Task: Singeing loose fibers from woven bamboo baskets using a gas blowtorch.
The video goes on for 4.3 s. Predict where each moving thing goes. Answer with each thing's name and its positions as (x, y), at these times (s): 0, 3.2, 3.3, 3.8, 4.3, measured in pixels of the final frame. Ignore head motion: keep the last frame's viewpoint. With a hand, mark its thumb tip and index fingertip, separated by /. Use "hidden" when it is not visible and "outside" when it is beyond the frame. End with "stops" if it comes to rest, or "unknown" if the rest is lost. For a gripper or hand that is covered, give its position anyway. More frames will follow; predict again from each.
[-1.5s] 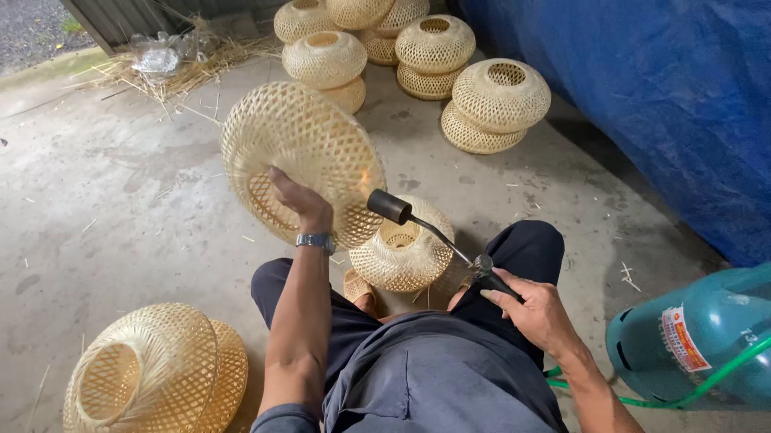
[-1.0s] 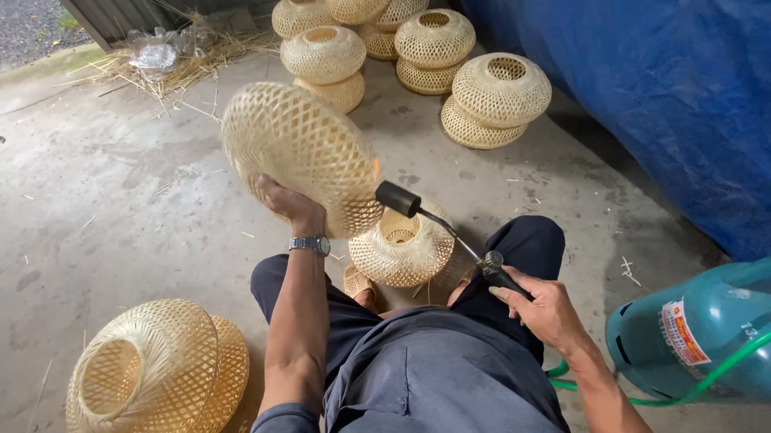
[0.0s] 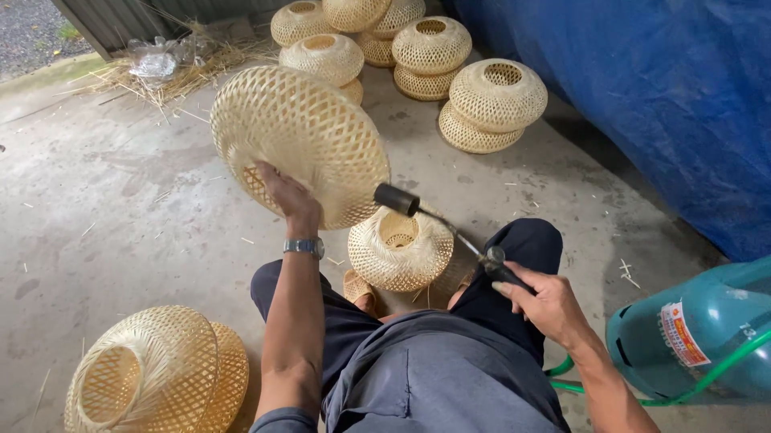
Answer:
gas blowtorch: (458, 236) (548, 267) (555, 272) (553, 207) (541, 204)
right hand: (502, 289)/(502, 265) (550, 276)/(547, 260) (549, 278)/(542, 263) (562, 266)/(565, 251) (574, 257)/(579, 233)

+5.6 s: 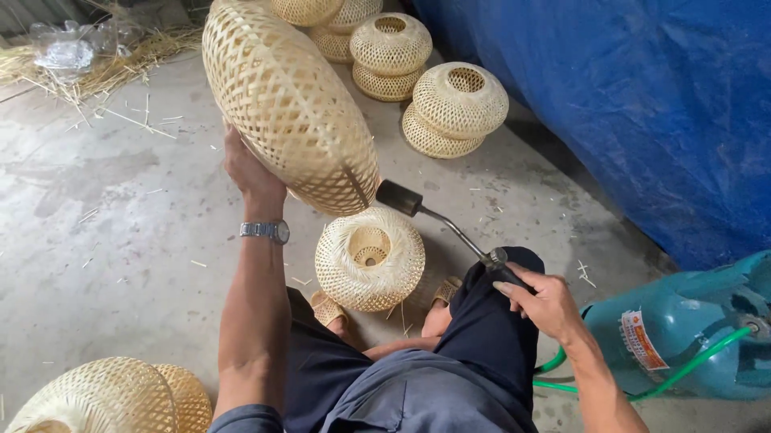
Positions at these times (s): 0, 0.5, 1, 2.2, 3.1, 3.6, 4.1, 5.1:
round woven bamboo basket: (289, 108) (285, 133) (305, 136) (294, 149) (294, 136) (312, 147) (311, 137) (306, 140)
gas blowtorch: (464, 238) (467, 229) (474, 224) (467, 225) (476, 214) (474, 224) (472, 224) (488, 210)
left hand: (230, 126)/(243, 101) (237, 141)/(249, 120) (245, 149)/(259, 128) (257, 160)/(266, 145) (262, 163)/(277, 157) (252, 148)/(269, 133) (254, 146)/(270, 136) (292, 156)/(299, 157)
right hand: (503, 283)/(504, 261) (503, 287)/(504, 263) (511, 289)/(509, 265) (502, 287)/(504, 262) (516, 278)/(518, 251) (515, 279)/(514, 255) (525, 275)/(521, 252) (527, 270)/(529, 240)

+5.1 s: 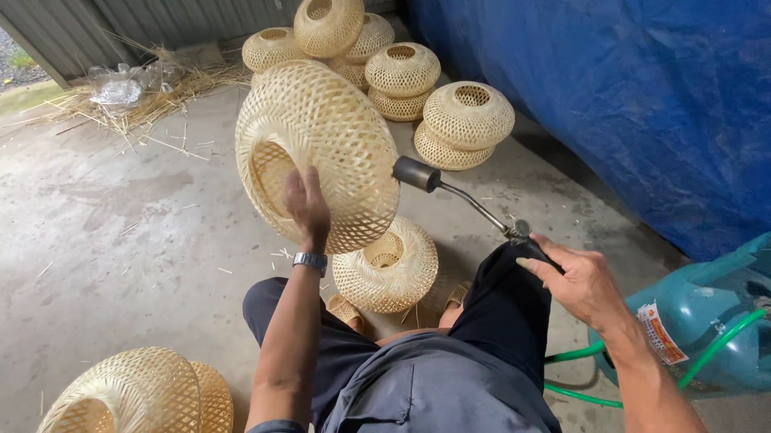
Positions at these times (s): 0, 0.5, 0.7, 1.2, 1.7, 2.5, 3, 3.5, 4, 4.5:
round woven bamboo basket: (318, 156) (324, 182) (319, 181) (348, 202) (342, 216) (323, 226) (309, 212) (292, 192) (308, 194) (289, 178)
gas blowtorch: (488, 215) (482, 215) (494, 214) (507, 210) (512, 176) (504, 149) (505, 165) (505, 196) (471, 165) (481, 230)
left hand: (305, 170)/(312, 172) (331, 184)/(325, 181) (314, 186)/(312, 181) (298, 180)/(299, 180) (287, 189)/(298, 178) (270, 198)/(288, 190) (244, 245)/(266, 231) (232, 286)/(257, 267) (250, 210)/(273, 192) (246, 224)/(266, 206)
right hand: (527, 271)/(528, 243) (531, 259)/(532, 229) (548, 263)/(550, 235) (557, 265)/(557, 241) (575, 219)/(571, 196) (554, 181)/(555, 163) (556, 196)/(557, 181) (555, 230)/(556, 211) (529, 199)/(530, 177) (541, 260)/(537, 238)

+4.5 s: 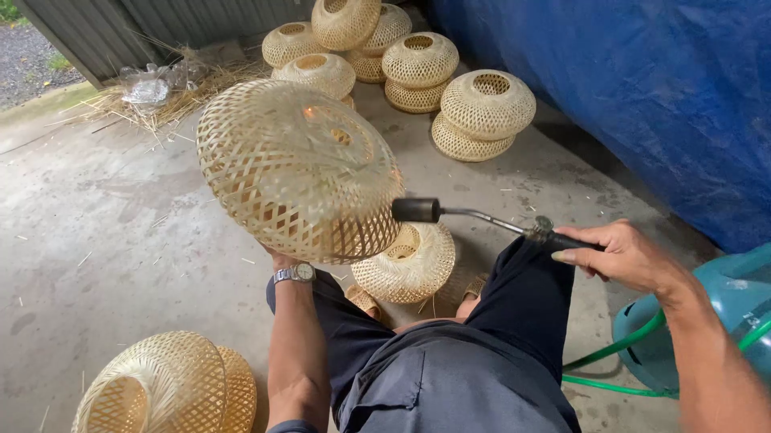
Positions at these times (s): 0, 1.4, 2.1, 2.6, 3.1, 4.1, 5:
round woven bamboo basket: (301, 172) (289, 173) (332, 194) (323, 184) (330, 209) (329, 188) (296, 168)
gas blowtorch: (496, 221) (487, 229) (483, 133) (502, 178) (509, 107) (481, 143) (484, 203)
left hand: (260, 218)/(279, 200) (242, 205)/(263, 185) (265, 192)/(280, 183) (254, 195)/(275, 184) (262, 194)/(279, 187) (265, 195)/(284, 183) (249, 206)/(267, 185)
right hand: (561, 251)/(555, 229) (543, 254)/(536, 236) (553, 172)/(547, 150) (556, 206)/(558, 187) (585, 138)/(572, 128) (536, 177)/(531, 163) (548, 225)/(541, 205)

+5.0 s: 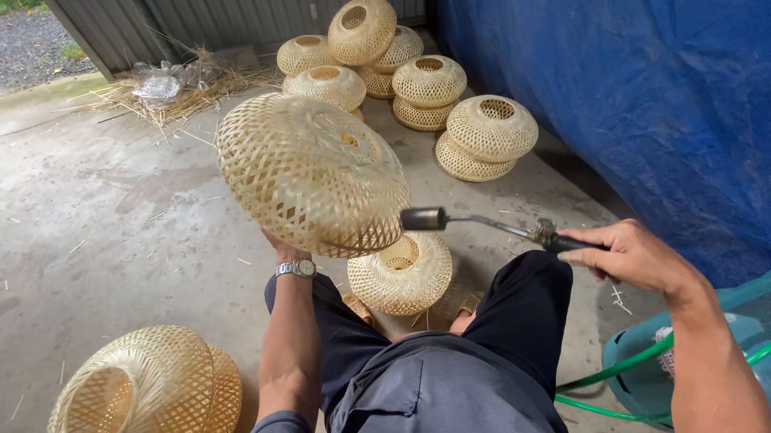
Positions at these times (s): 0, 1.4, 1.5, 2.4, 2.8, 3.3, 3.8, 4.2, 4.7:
round woven bamboo basket: (313, 176) (328, 194) (323, 190) (354, 207) (338, 196) (338, 185) (311, 166) (332, 187) (343, 198)
gas blowtorch: (500, 225) (499, 169) (502, 174) (506, 148) (515, 177) (509, 190) (498, 242) (529, 181) (478, 160)
left hand: (264, 210)/(282, 190) (273, 214)/(295, 205) (273, 213)/(295, 204) (294, 190)/(308, 185) (277, 217)/(298, 208) (275, 191)/(290, 180) (256, 191)/(275, 174) (268, 193)/(289, 182) (288, 177)/(296, 182)
right hand: (564, 252)/(557, 231) (552, 209)/(547, 190) (554, 214)/(552, 197) (586, 176)/(571, 160) (570, 210)/(561, 199) (562, 226)/(551, 211) (564, 270)/(550, 252) (575, 208)/(568, 209) (545, 186)/(533, 168)

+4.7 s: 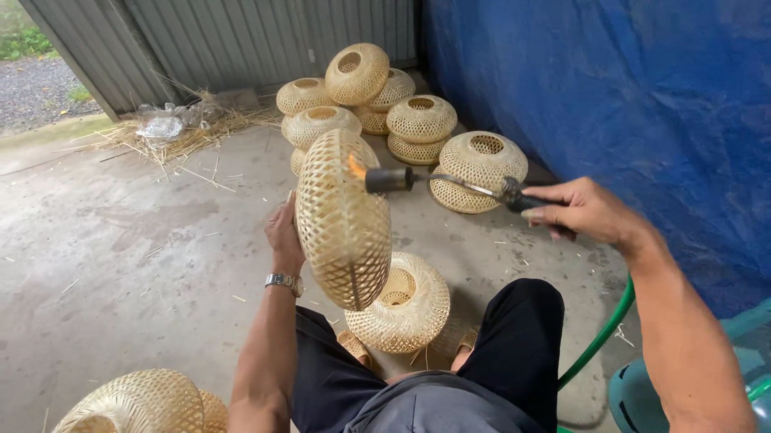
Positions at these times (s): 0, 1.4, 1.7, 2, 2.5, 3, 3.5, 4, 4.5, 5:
round woven bamboo basket: (343, 219) (251, 222) (246, 229) (262, 230) (243, 222) (201, 239) (231, 255) (245, 218) (248, 192) (245, 182)
gas blowtorch: (472, 186) (419, 220) (411, 197) (357, 185) (370, 157) (423, 175) (421, 190) (419, 248) (430, 238) (426, 245)
left hand: (292, 197)/(300, 202) (288, 229)/(251, 193) (303, 268)/(292, 226) (315, 275)/(315, 241) (272, 288)/(285, 264) (204, 327)/(204, 323) (275, 247)/(255, 261) (222, 202)/(224, 208) (222, 195)/(240, 192) (271, 187)/(268, 188)
right hand: (535, 213)/(523, 195) (468, 251)/(462, 235) (453, 231)/(449, 219) (400, 213)/(400, 195) (418, 188)/(416, 174) (458, 216)/(459, 201) (463, 232)/(462, 217) (464, 283)/(464, 261) (467, 288)/(468, 266) (461, 296)/(463, 276)

